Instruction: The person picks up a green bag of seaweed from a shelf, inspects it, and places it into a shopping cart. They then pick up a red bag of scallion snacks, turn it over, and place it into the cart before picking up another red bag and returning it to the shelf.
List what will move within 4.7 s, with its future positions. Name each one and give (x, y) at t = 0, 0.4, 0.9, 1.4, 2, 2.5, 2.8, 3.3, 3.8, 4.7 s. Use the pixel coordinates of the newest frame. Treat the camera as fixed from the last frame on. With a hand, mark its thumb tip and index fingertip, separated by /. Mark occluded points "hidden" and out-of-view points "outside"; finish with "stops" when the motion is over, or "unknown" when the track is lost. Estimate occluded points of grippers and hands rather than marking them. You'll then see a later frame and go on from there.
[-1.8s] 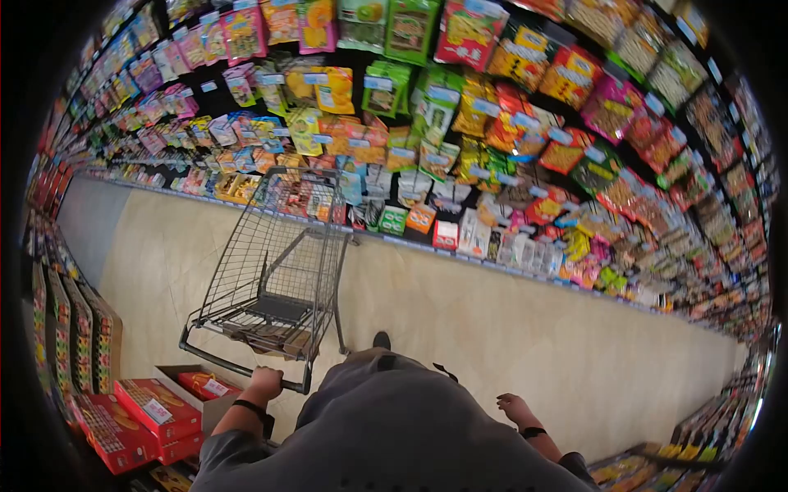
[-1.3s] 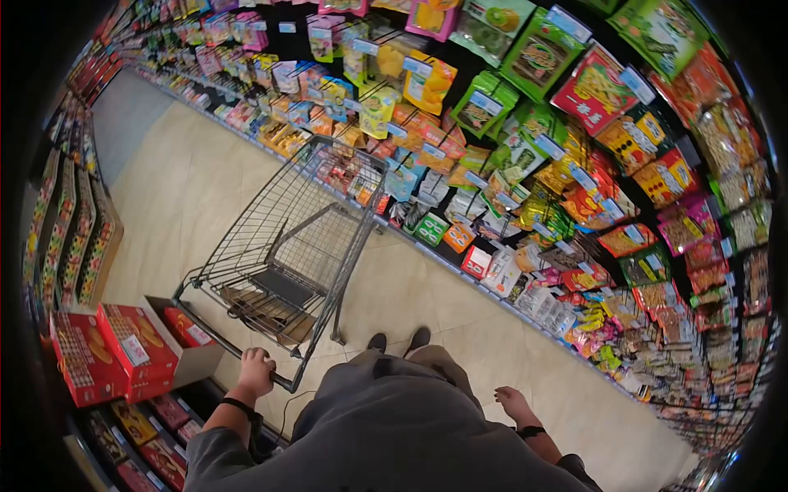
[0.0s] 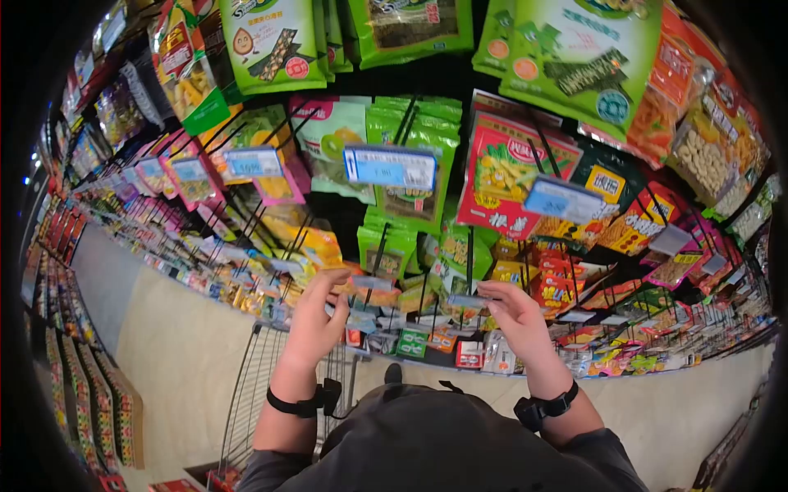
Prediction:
green seaweed bag: (406, 178) (406, 178) (396, 196) (384, 241) (403, 351) (402, 428) (327, 455) (273, 486) (276, 474) (324, 432)
left hand: (342, 297)/(346, 272) (361, 202)/(353, 168) (366, 200)/(365, 183) (342, 247)/(341, 227) (382, 386)/(370, 360) (374, 461)/(358, 436) outside/(282, 474) outside outside (307, 447)/(309, 450)
right hand: (492, 308)/(486, 287) (448, 227)/(463, 184) (433, 231)/(450, 184) (432, 258)/(432, 218) (460, 347)/(444, 325) (445, 417)/(428, 402) (386, 474)/(364, 463) outside (289, 488)/(289, 484) (328, 431)/(334, 428)

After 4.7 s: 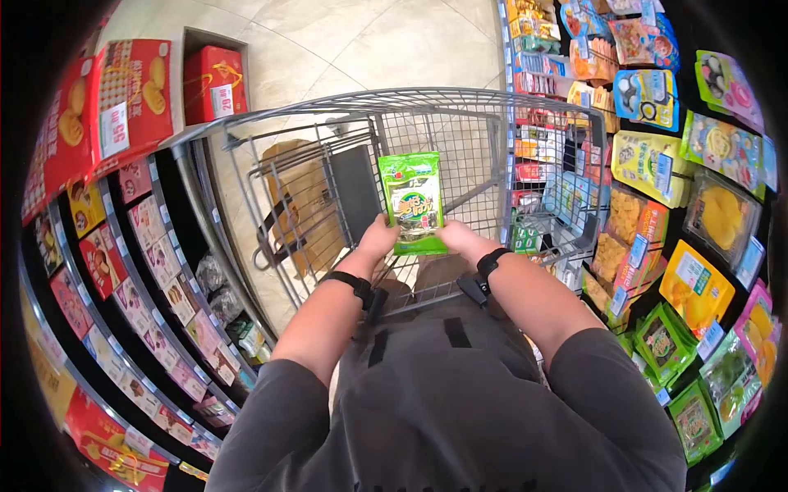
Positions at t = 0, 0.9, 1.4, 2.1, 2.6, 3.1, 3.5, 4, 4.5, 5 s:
green seaweed bag: (414, 204) (410, 184) (411, 189) (411, 189) (411, 189) hidden hidden hidden hidden hidden
left hand: (399, 225)/(387, 216) (392, 219)/(390, 211) (284, 333)/(284, 312) (275, 365)/(274, 339) (432, 397)/(443, 372) (553, 430)/(565, 415) (568, 443)/(576, 436) (648, 462)/(656, 457) (698, 429)/(707, 422) (698, 425)/(704, 422)
right hand: (433, 234)/(436, 232) (441, 227)/(442, 220) (482, 249)/(476, 239) (495, 340)/(490, 333) (512, 392)/(512, 383) (505, 429)/(506, 423) (526, 457)/(530, 451) (571, 487)/(581, 482) (643, 470)/(659, 465) (668, 450)/(682, 446)

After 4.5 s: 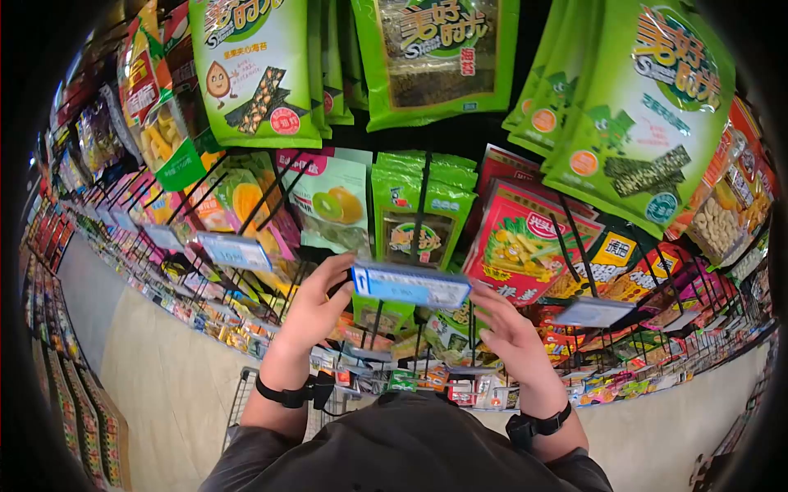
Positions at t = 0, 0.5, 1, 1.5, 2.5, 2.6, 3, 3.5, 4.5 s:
green seaweed bag: (416, 234) (414, 226) (412, 244) (417, 283) (430, 455) (418, 462) outside outside outside
left hand: (351, 288)/(354, 260) (368, 272)/(377, 247) (362, 298)/(377, 271) (358, 349)/(370, 318) outside outside outside outside outside
right hand: (482, 337)/(473, 300) (441, 294)/(438, 256) (452, 320)/(443, 283) (484, 353)/(468, 321) (511, 489)/(490, 474) (501, 489)/(478, 473) outside outside outside

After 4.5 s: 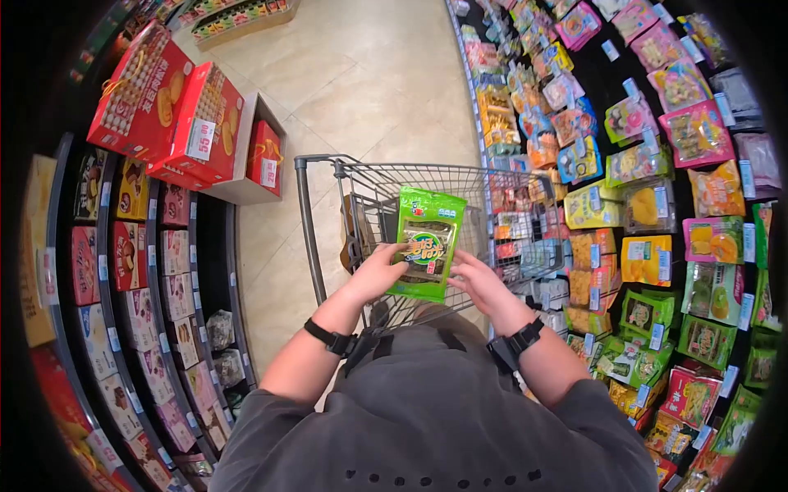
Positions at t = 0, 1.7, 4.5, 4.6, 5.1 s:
metal shopping cart: (425, 240) (425, 240) (406, 216) (416, 222) (416, 226)
left hand: (406, 265)/(406, 247) (394, 277)/(393, 266) (333, 337)/(323, 317) (336, 335)/(327, 317) (327, 315)/(319, 309)
right hand: (454, 267)/(450, 248) (453, 264)/(453, 269) (482, 288)/(484, 283) (481, 286)/(480, 279) (470, 311)/(469, 299)

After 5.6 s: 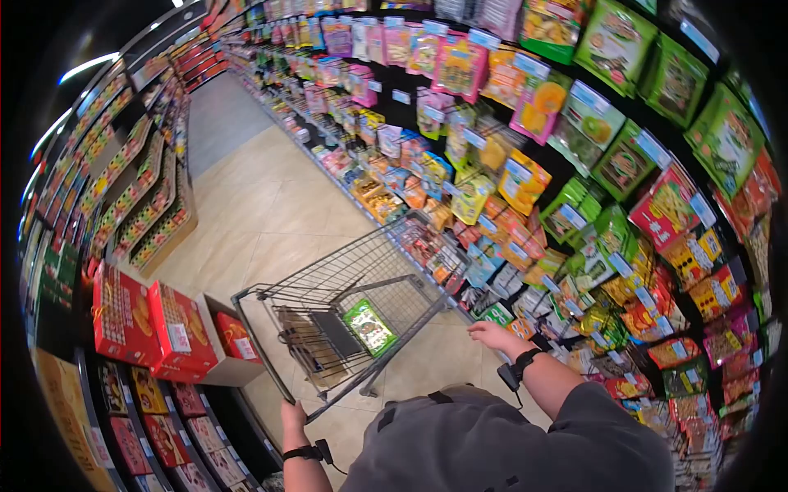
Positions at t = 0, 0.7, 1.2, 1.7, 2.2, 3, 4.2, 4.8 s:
green seaweed bag: (625, 165) (625, 165) (625, 165) (625, 165) (625, 165) (630, 166) (569, 245) (367, 323)
left hand: (297, 401)/(289, 399) (435, 322)/(424, 301) (542, 251)/(543, 229) (602, 177)/(606, 162) (609, 173)/(607, 149) (606, 168)/(613, 149) (542, 267)/(540, 242) (358, 352)/(344, 336)
right hand: (471, 337)/(468, 332) (587, 346)/(580, 341) (639, 329)/(632, 316) (649, 236)/(648, 218) (638, 191)/(647, 186) (648, 199)/(646, 188) (607, 285)/(591, 265) (402, 336)/(390, 319)

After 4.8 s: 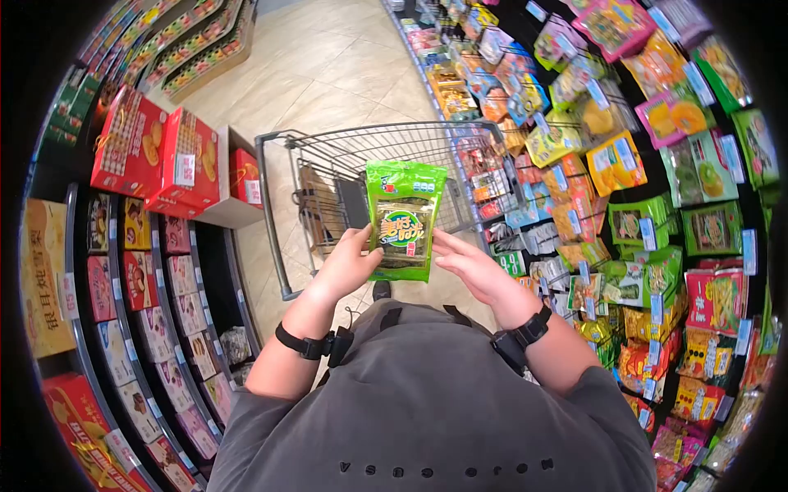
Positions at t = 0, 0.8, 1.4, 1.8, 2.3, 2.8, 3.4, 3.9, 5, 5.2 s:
green seaweed bag: (404, 221) (380, 204) (389, 210) (387, 205) (391, 211) (391, 211) (391, 211) (391, 211) hidden hidden
left hand: (380, 251)/(371, 225) (365, 212)/(362, 209) (381, 217)/(377, 218) (381, 216)/(376, 216) (348, 201)/(350, 195) (341, 227)/(345, 217) (458, 235)/(467, 223) (587, 314)/(595, 304) (701, 285)/(711, 272) (704, 282)/(713, 269)
right hand: (441, 258)/(432, 229) (399, 205)/(400, 202) (400, 209)/(403, 211) (410, 214)/(408, 215) (445, 202)/(440, 205) (498, 277)/(493, 273) (545, 354)/(542, 347) (591, 416)/(591, 407) (695, 365)/(706, 354) (700, 345)/(712, 339)

